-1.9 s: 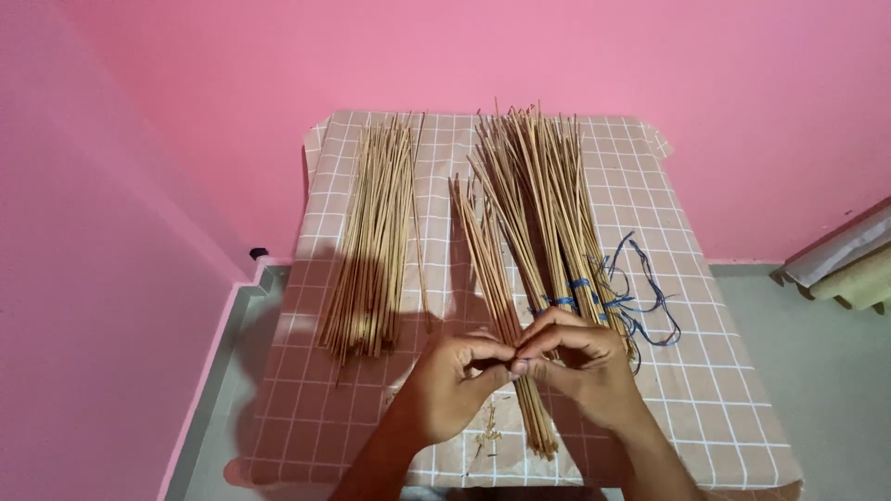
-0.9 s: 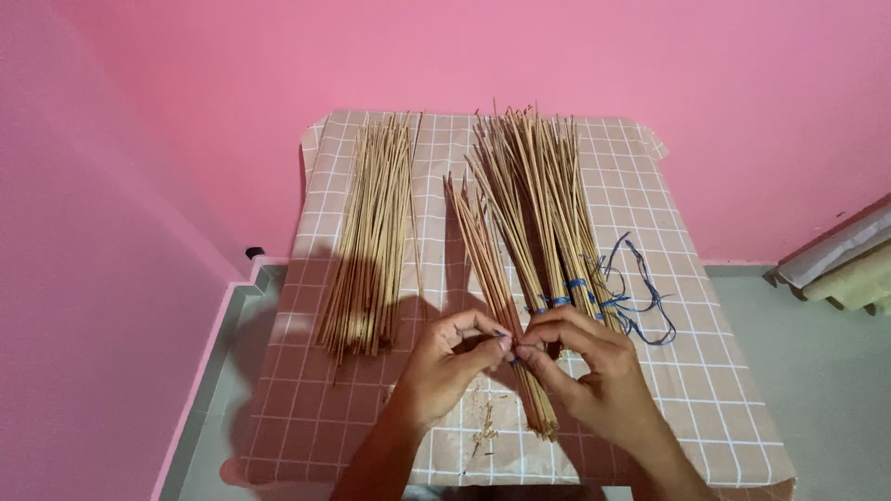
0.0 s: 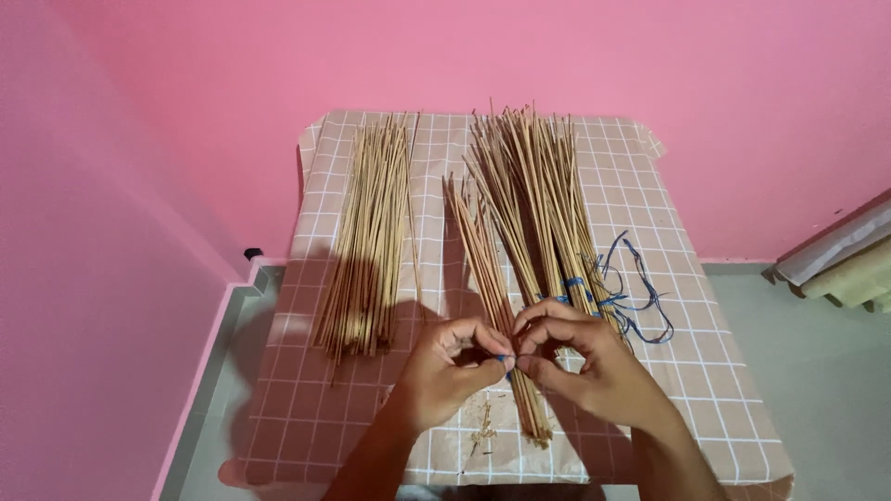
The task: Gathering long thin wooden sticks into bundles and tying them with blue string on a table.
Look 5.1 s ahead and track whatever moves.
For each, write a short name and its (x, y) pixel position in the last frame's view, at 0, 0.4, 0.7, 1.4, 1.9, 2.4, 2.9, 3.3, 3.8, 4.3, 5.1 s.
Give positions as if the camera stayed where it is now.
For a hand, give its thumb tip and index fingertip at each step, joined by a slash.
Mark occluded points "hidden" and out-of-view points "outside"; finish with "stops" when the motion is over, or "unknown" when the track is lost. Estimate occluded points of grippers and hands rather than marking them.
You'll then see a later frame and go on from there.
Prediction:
stick bundle tied with blue string: (496, 309) (490, 305) (486, 308) (485, 305) (505, 302) (584, 193) (552, 227) (548, 222) (548, 222) hidden hidden
untied bunch of thin wooden sticks: hidden hidden hidden hidden hidden hidden (359, 236) (363, 236) (333, 220) (491, 120) (515, 125)
left hand: (509, 366)/(502, 360) (507, 373)/(504, 371) (507, 373)/(502, 368) (480, 362)/(478, 358) (502, 389)/(508, 362) (413, 280)/(396, 254) (389, 239)/(335, 228) (380, 231)/(354, 236) (346, 214)/(346, 224) (503, 198)/(493, 186) (504, 249)/(507, 256)
right hand: (525, 371)/(524, 367) (520, 358)/(502, 346) (508, 365)/(497, 356) (533, 345)/(521, 354) (517, 340)/(495, 316) (582, 263)/(573, 225) (541, 270)/(576, 231) (521, 289)/(540, 240) (512, 290)/(521, 229) (518, 188)/(534, 134) (512, 107)/(497, 130)

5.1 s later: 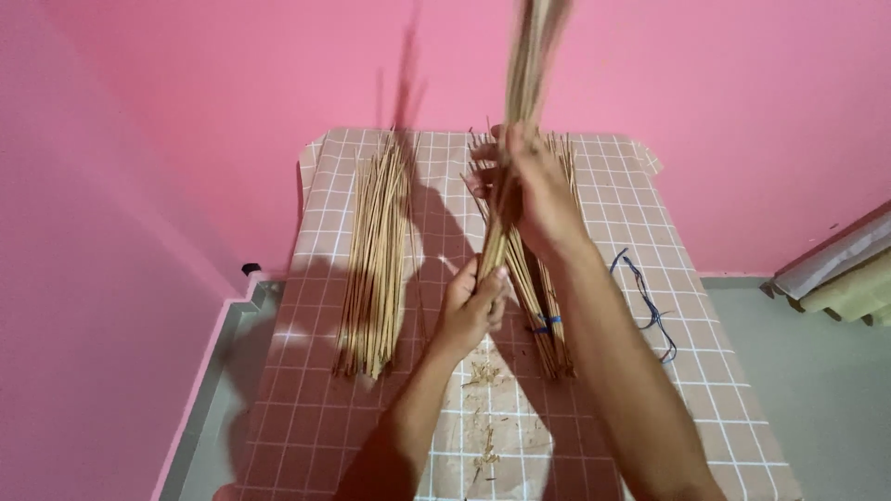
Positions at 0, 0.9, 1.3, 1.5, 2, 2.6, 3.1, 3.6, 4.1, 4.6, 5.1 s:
untied bunch of thin wooden sticks: (515, 146) (453, 153) (456, 149) (468, 144) (463, 151) (457, 153) (480, 155) (464, 154) (476, 159) (461, 157) (450, 163)
left hand: (504, 270)/(507, 276) (483, 241)/(491, 240) (486, 254)/(475, 245) (488, 255)/(493, 250) (486, 256)/(488, 259) (488, 252)/(495, 258) (498, 260)/(509, 262) (495, 259)/(496, 267) (488, 257)/(502, 256) (490, 258)/(475, 245) (474, 249)/(486, 255)
right hand: (513, 130)/(497, 151) (528, 230)/(513, 232) (506, 239)/(494, 249) (501, 241)/(490, 249) (527, 241)/(513, 240) (532, 234)/(517, 242) (518, 241)/(506, 249) (552, 233)/(531, 240) (518, 243)/(505, 247) (531, 236)/(514, 241) (526, 230)/(507, 243)

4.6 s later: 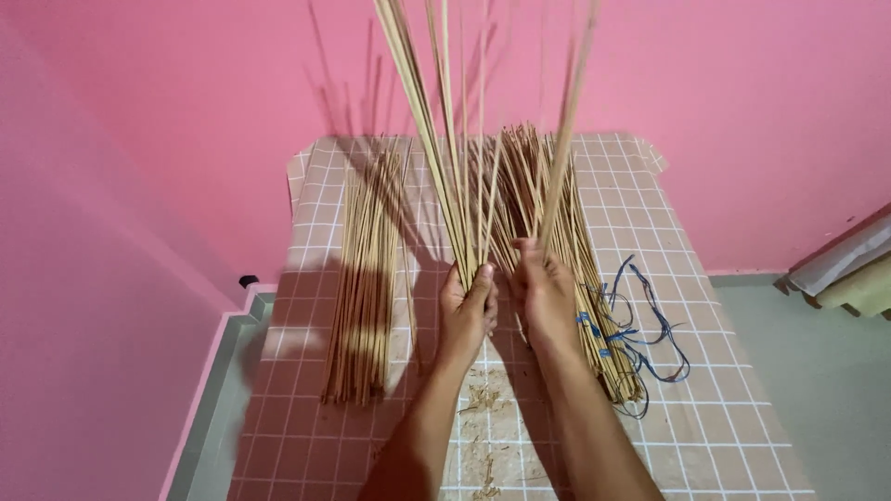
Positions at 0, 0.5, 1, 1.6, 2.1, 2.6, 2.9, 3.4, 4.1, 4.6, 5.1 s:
untied bunch of thin wooden sticks: (454, 167) (442, 173) (477, 167) (510, 169) (522, 177) (534, 170) (583, 170) (558, 164) (582, 166) (500, 166) (607, 178)
left hand: (487, 271)/(472, 257) (471, 262)/(484, 267) (491, 268)/(496, 261) (497, 271)/(509, 266) (486, 269)/(502, 272) (489, 267)/(509, 270) (490, 267)/(502, 274) (494, 267)/(513, 270) (522, 299)/(528, 300) (493, 310)/(510, 291) (492, 271)/(489, 259)
right hand: (530, 247)/(512, 253) (524, 242)/(504, 256) (519, 249)/(503, 260) (505, 255)/(495, 259) (545, 241)/(527, 251) (525, 250)/(511, 262) (539, 244)/(521, 256) (530, 245)/(519, 261) (521, 258)/(515, 253) (486, 283)/(487, 273) (552, 242)/(535, 274)

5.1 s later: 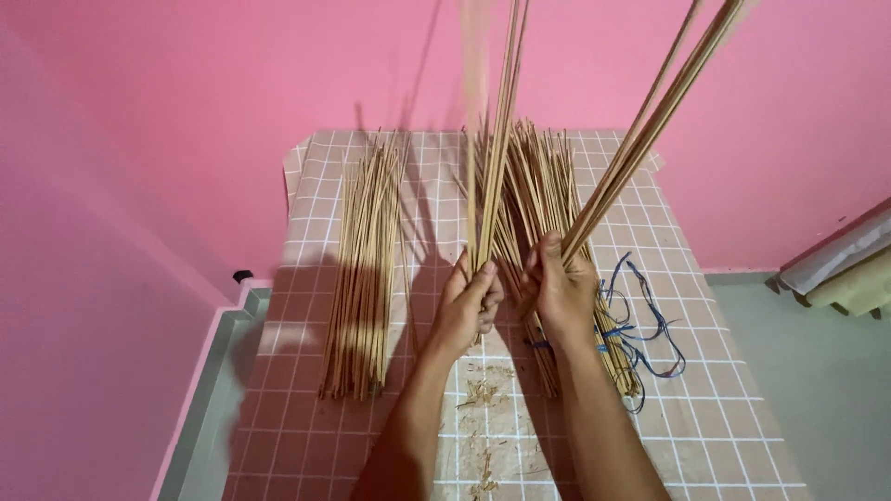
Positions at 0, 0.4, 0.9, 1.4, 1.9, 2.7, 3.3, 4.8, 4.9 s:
untied bunch of thin wooden sticks: (606, 174) (556, 162) (543, 155) (556, 154) (563, 152) (591, 157) (546, 158) (573, 159) (571, 159)
left hand: (489, 267)/(487, 254) (496, 273)/(500, 269) (483, 265)/(488, 256) (493, 267)/(499, 260) (484, 265)/(495, 262) (480, 263)/(491, 262) (488, 265)/(499, 259) (500, 271)/(506, 262) (498, 272)/(507, 263)
right hand: (550, 238)/(532, 270) (504, 259)/(497, 260) (514, 248)/(502, 255) (507, 251)/(501, 251) (520, 245)/(508, 259) (537, 236)/(519, 251) (512, 253)/(501, 259) (509, 252)/(502, 247) (510, 253)/(503, 251)

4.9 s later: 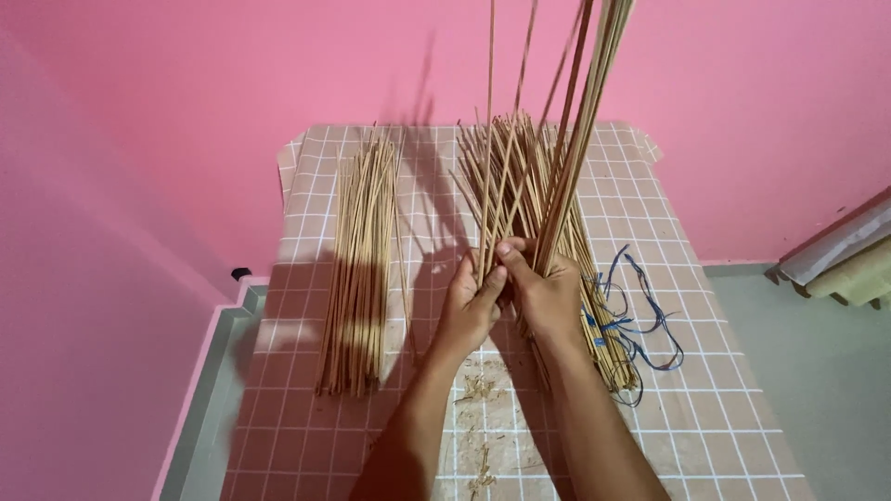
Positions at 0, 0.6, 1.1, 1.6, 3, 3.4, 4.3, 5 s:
untied bunch of thin wooden sticks: (569, 153) (594, 154) (610, 153) (588, 151) (549, 149) (567, 148) (565, 140) (523, 137)
left hand: (496, 267)/(505, 258) (492, 262)/(504, 270) (471, 251)/(488, 255) (484, 267)/(513, 251) (398, 243)/(396, 252) (409, 241)/(404, 247) (441, 220)/(449, 221) (450, 216)/(457, 225)
right hand: (508, 248)/(501, 246) (522, 241)/(514, 240) (530, 238)/(512, 250) (507, 248)/(504, 241) (471, 268)/(490, 302) (479, 261)/(500, 299) (484, 257)/(491, 287) (487, 263)/(476, 265)

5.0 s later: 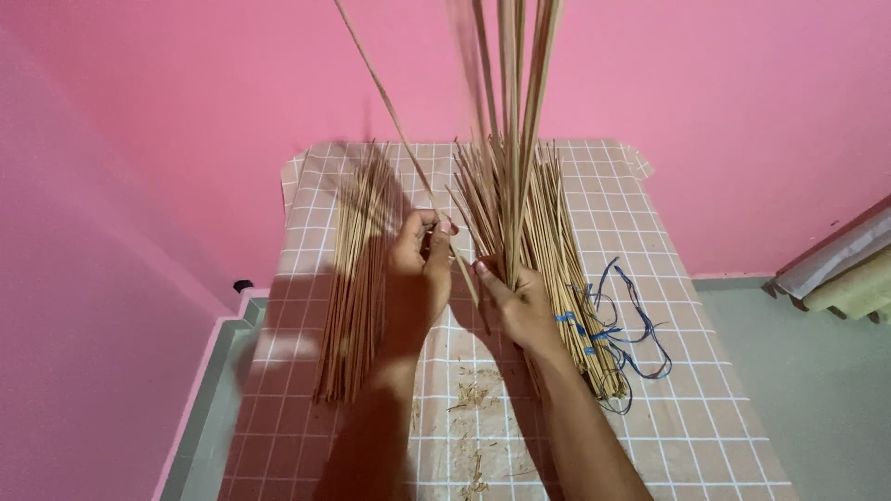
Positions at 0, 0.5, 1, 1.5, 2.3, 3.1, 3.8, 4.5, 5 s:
untied bunch of thin wooden sticks: (515, 153) (552, 152) (486, 149) (533, 155) (423, 153) (358, 161) (287, 197) (302, 176) (323, 235)
left hand: (445, 227)/(452, 236) (465, 235)/(466, 242) (501, 220)/(495, 187) (553, 218)/(544, 199) (501, 190)/(487, 228) (464, 232)/(434, 279) (435, 232)/(424, 280) (437, 249)/(429, 295) (463, 298)/(483, 250)
right hand: (482, 272)/(471, 274) (483, 274)/(481, 271) (465, 293)/(462, 294) (459, 295)/(452, 266) (461, 312)/(473, 292) (446, 320)/(439, 312) (582, 251)/(515, 266) (445, 328)/(447, 328) (498, 312)/(500, 304)

